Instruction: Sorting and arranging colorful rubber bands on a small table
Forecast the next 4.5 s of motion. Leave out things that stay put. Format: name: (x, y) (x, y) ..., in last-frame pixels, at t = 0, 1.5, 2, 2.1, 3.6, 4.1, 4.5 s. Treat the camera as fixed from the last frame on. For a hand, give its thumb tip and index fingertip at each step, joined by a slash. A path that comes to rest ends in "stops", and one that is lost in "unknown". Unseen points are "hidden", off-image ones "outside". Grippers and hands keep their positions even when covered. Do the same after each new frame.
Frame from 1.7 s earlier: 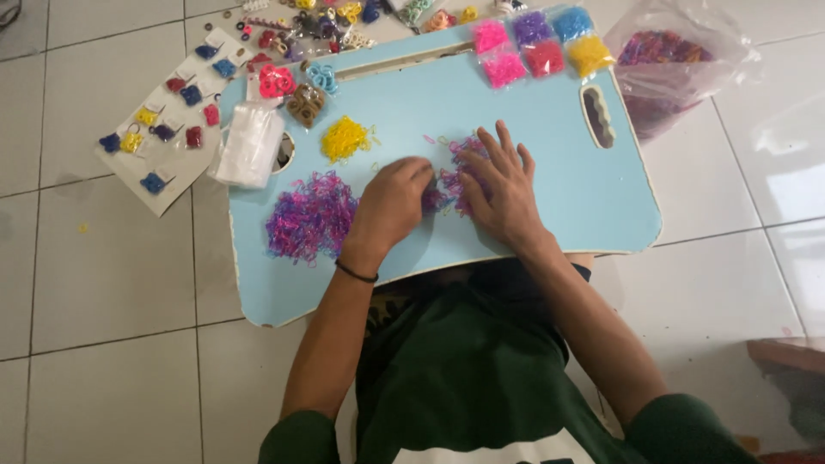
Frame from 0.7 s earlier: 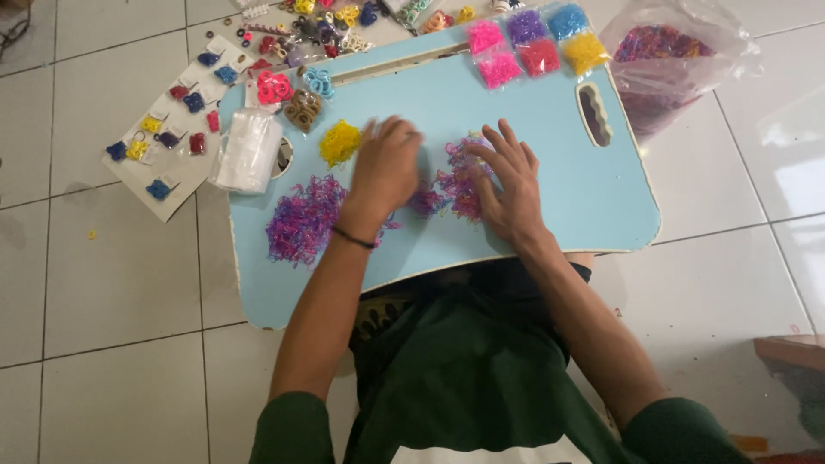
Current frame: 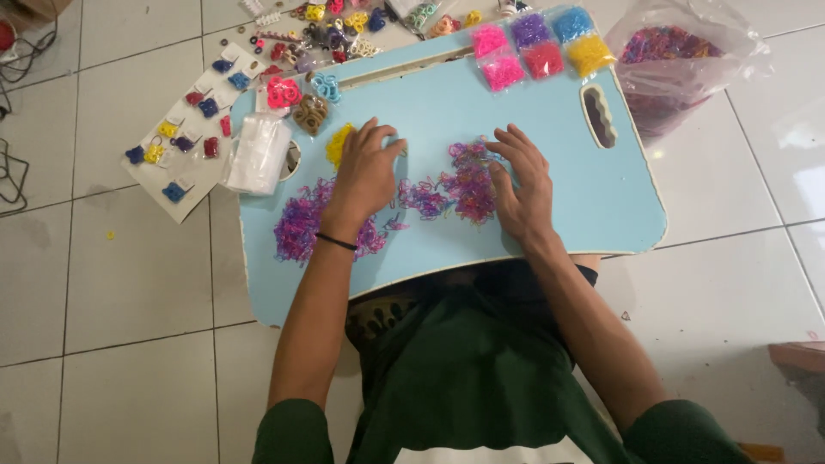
small clump of purple and pink rubber bands: (421, 198) (428, 194) (406, 212) stops
left hand: (377, 165)/(404, 146) (411, 204)/(433, 175) (388, 236)/(411, 214) (393, 234)/(416, 212) (395, 186)/(394, 187) (360, 171)/(370, 159) (390, 201)/(408, 185)
right hand: (494, 162)/(485, 144) (487, 166)/(479, 148) (473, 178)/(464, 160) stops

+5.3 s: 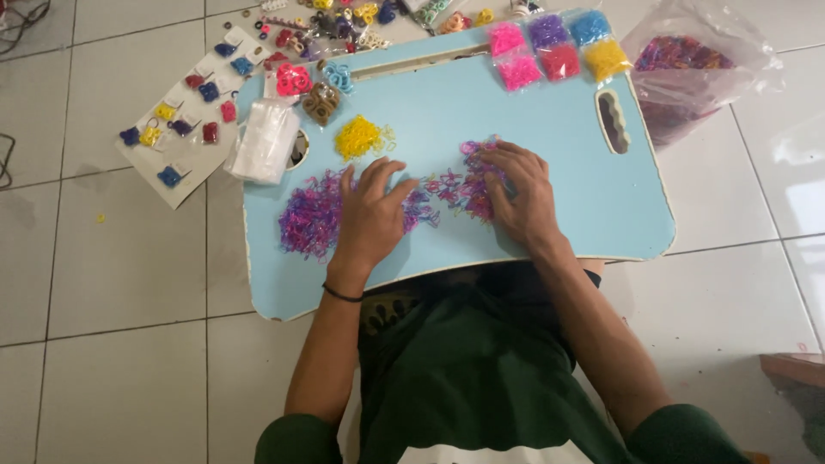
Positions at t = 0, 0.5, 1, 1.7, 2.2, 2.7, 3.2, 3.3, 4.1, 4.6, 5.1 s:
left hand: (397, 197)/(416, 184) (410, 189)/(430, 176) (372, 177)/(387, 153) (410, 207)/(439, 169) (429, 215)/(444, 175) (429, 216)/(440, 181) (430, 214)/(441, 178) (429, 215)/(441, 178) (432, 218)/(440, 182) (410, 196)/(405, 163) (420, 200)/(419, 172)
right hand: (490, 174)/(480, 158) (491, 173)/(481, 156) (491, 172)/(481, 157) (507, 169)/(503, 144) (467, 171)/(458, 156) (439, 145)/(443, 139) (442, 143)/(436, 134) (454, 155)/(437, 145) (429, 139)/(406, 137) (427, 140)/(396, 139) (417, 135)/(392, 137)

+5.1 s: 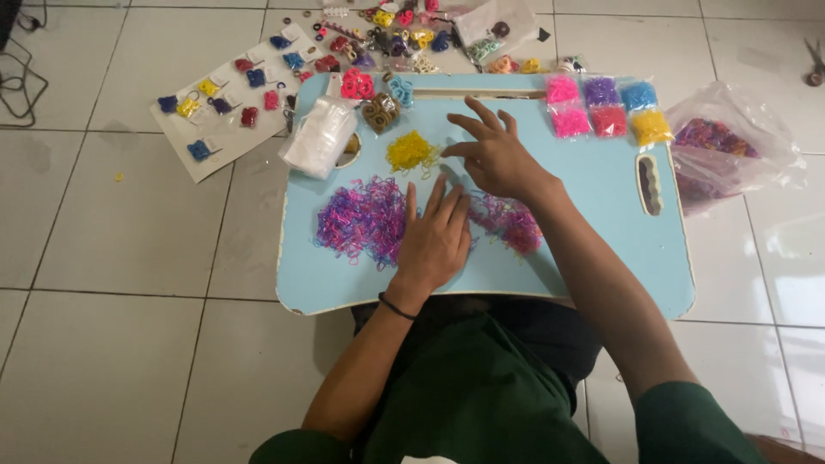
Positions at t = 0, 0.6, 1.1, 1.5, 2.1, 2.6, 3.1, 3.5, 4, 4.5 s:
pile of mixed-color rubber bands: (512, 222) (512, 222) (512, 222) (531, 215) stops
left hand: (466, 222)/(469, 195) (474, 231)/(479, 211) (470, 226)/(486, 201) (510, 216)/(541, 185) (507, 187)/(523, 179) (511, 186)/(510, 184) (483, 165)/(483, 169) (494, 190)/(497, 186) (503, 198)/(498, 196) (510, 194)/(508, 193)
right hand: (470, 160)/(445, 157) (455, 176)/(429, 180) (572, 200)/(563, 171) (507, 235)/(540, 183) (520, 226)/(538, 190) (526, 225)/(542, 191) stops

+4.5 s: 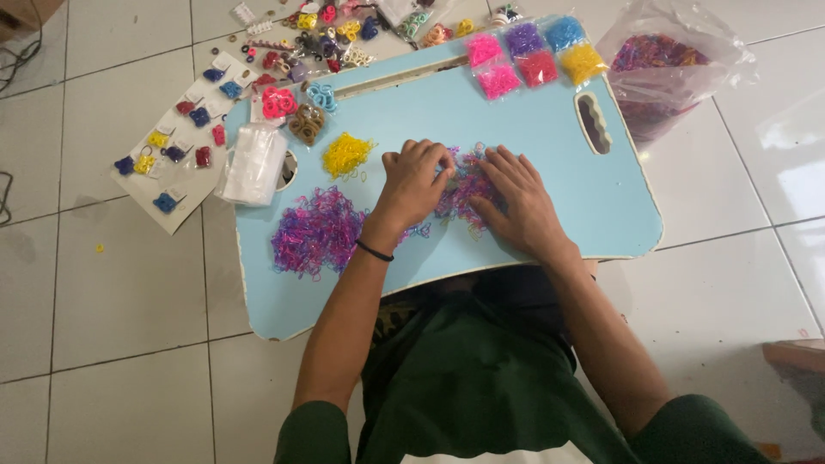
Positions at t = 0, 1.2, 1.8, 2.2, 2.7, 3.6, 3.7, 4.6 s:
left hand: (449, 173)/(447, 172) (451, 182)/(447, 184) (450, 180)/(453, 176) (452, 172)/(451, 169) (468, 180)/(469, 175) (430, 189)/(435, 186) (429, 189)/(435, 186) (442, 180)/(439, 170)
right hand: (471, 200)/(479, 162) (479, 195)/(481, 169) (479, 195)/(481, 169) (480, 193)/(483, 168) (479, 197)/(480, 173) (486, 190)/(487, 177) (486, 188)/(488, 177) (455, 175)/(455, 169)

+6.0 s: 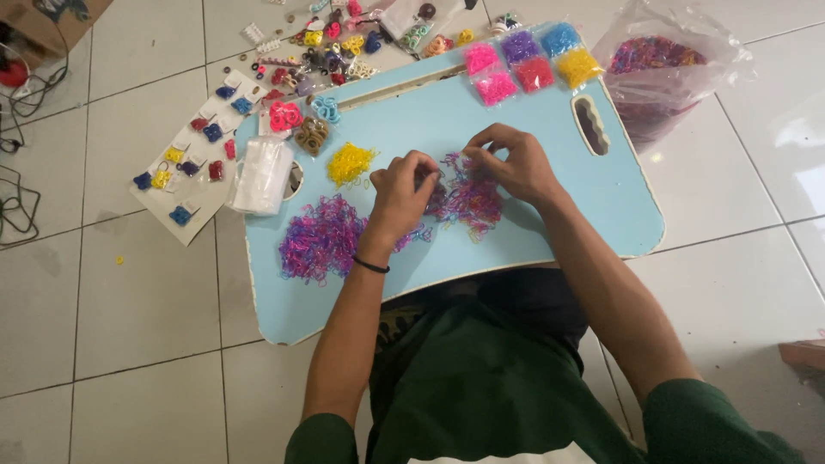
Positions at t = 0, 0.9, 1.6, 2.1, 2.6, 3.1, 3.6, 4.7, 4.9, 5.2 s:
left hand: (436, 175)/(434, 170) (447, 189)/(442, 186) (445, 186)/(442, 182) (443, 177)/(441, 176) (440, 176)/(439, 175) (437, 166)/(438, 166) (460, 179)/(449, 156) (457, 174)/(456, 162) (455, 172)/(455, 161) (443, 165)/(444, 163)
right hand: (465, 150)/(465, 144) (468, 153)/(467, 150) (475, 149)/(473, 147) (456, 176)/(453, 173) (460, 173)/(456, 169) (459, 170)/(458, 165) (459, 167)/(457, 164) (456, 169)/(452, 165) (456, 168)/(453, 166) (453, 169)/(446, 168)

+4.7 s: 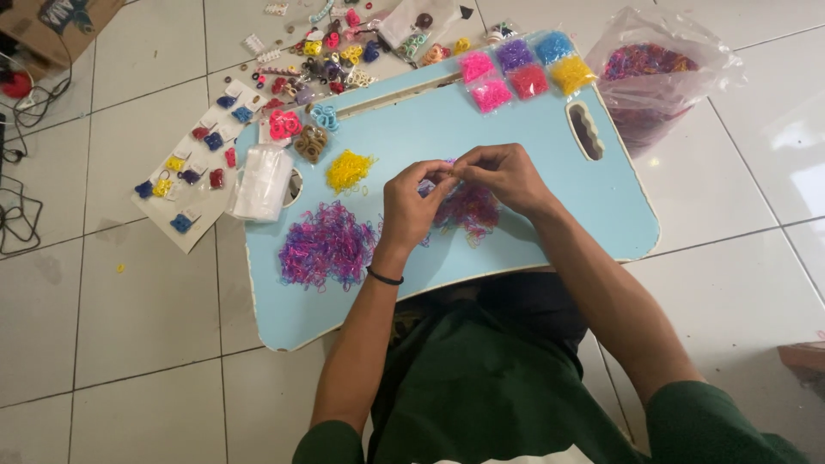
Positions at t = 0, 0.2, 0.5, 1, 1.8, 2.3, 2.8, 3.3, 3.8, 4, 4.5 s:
pile of mixed-color rubber bands: (472, 206) (472, 206) (472, 206) (472, 206) (472, 206) (472, 206) (466, 197) (452, 198) (424, 186) (424, 180) (430, 171)
left hand: (455, 179)/(453, 167) (453, 177)/(452, 166) (441, 170)/(442, 168) (363, 169)/(362, 168) (381, 165)/(385, 164) (370, 190)/(391, 179) (425, 194)/(459, 160) (420, 218)/(425, 187) (413, 225)/(418, 193) (389, 216)/(399, 188) (395, 215)/(420, 198)
right hand: (454, 174)/(450, 170) (454, 173)/(450, 171) (450, 174)/(444, 174) (459, 168)/(447, 164) (490, 132)/(482, 132) (488, 132)/(481, 130) (482, 140)/(476, 135) (475, 155)/(469, 137) (457, 209)/(454, 173) (452, 221)/(444, 189) (443, 231)/(441, 203)

